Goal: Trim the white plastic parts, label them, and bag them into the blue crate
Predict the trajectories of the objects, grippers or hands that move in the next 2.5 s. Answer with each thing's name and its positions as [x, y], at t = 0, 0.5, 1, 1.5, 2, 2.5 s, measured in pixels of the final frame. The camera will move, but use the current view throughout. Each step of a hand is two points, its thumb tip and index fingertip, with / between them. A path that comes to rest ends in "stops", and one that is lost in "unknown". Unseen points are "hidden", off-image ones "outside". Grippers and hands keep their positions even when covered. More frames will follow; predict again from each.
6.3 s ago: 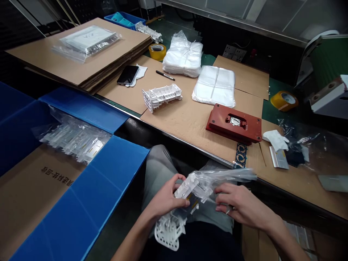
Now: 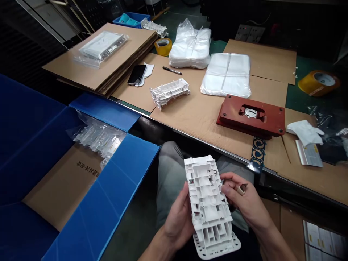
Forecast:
trimming knife with cream handle: [241, 189] [245, 193] [245, 196] [244, 193] [246, 197] [246, 197]
white ribbed plastic part: [209, 205] [214, 211] [209, 211] [208, 206] [215, 219] [215, 221]
left hand: [190, 182]/[213, 183] [191, 183]/[218, 187] [190, 184]/[214, 187] [196, 214]/[208, 188] [212, 246]/[220, 205] [212, 244]/[221, 203]
right hand: [220, 187]/[217, 181] [224, 192]/[223, 186] [222, 195]/[222, 187] [223, 193]/[217, 185] [223, 197]/[217, 197] [223, 199]/[217, 198]

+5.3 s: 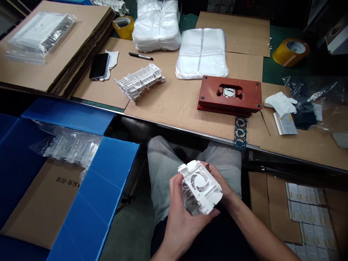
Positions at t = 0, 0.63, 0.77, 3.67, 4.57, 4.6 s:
trimming knife with cream handle: [208, 167] [218, 171] [216, 180] [220, 161] [208, 180] [204, 181]
white ribbed plastic part: [198, 188] [140, 177] [120, 188] [156, 197] [172, 192] [172, 191]
right hand: [197, 165]/[193, 170] [218, 179]/[210, 169] [222, 189]/[207, 172] [222, 172]/[215, 157] [215, 185]/[199, 178] [215, 187]/[198, 181]

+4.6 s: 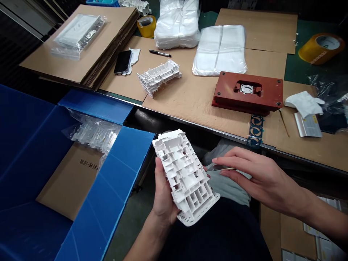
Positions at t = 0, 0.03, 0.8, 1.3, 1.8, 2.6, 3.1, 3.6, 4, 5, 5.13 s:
trimming knife with cream handle: [222, 167] [218, 168] [213, 180] [217, 177] [231, 156] [211, 165] [212, 171] [211, 171] [210, 172] [224, 155] [239, 149]
white ribbed plastic part: [185, 176] [185, 176] [202, 187] [202, 184] [177, 165] [157, 164] [157, 164] [154, 166] [152, 166] [188, 194] [188, 197]
left hand: [161, 158]/[189, 151] [162, 158]/[190, 151] [187, 159]/[212, 160] [187, 159]/[212, 160] [170, 154]/[175, 149] [167, 170]/[150, 146] [167, 169]/[150, 147] [167, 170]/[149, 148] [166, 168]/[147, 147] [172, 161]/[208, 187] [173, 165]/[211, 196]
right hand: [228, 173]/[213, 164] [229, 175]/[212, 167] [220, 256]/[195, 220] [221, 245]/[203, 215] [225, 159]/[220, 150] [204, 180]/[206, 154] [205, 178]/[204, 158] [205, 181]/[204, 161] [199, 191]/[204, 160] [224, 167]/[215, 150] [219, 176]/[211, 154]

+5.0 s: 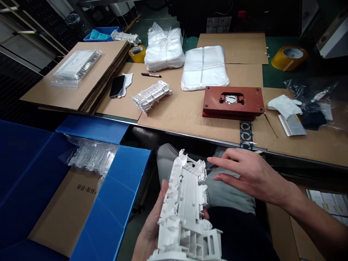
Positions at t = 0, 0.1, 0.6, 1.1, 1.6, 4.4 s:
trimming knife with cream handle: [216, 166] [229, 158] [229, 156] [229, 167] [219, 170] [296, 182]
white ribbed plastic part: [186, 210] [187, 214] [190, 215] [193, 211] [197, 207] [196, 178]
left hand: [168, 178]/[205, 200] [169, 181]/[209, 209] [170, 182]/[208, 208] unknown
right hand: [218, 178]/[208, 162] [214, 187]/[205, 166] [212, 188]/[205, 169] [215, 180]/[211, 169] [209, 171]/[207, 175] [270, 168]/[263, 163]

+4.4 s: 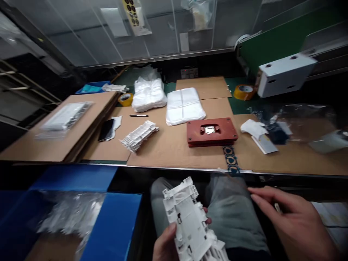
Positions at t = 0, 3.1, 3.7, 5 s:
trimming knife with cream handle: [278, 208] [286, 235] [235, 226] [225, 243]
white ribbed plastic part: [190, 223] [210, 233] [204, 241] [208, 252]
grey label plate with yellow strips: hidden [268, 219] [206, 228] [207, 244]
left hand: [175, 222]/[199, 211] [194, 213]/[206, 202] [189, 225]/[192, 210] [218, 259]/[193, 219]
right hand: [254, 196]/[248, 191] [265, 225]/[257, 208] [216, 234]/[216, 230] [213, 257]/[203, 227]

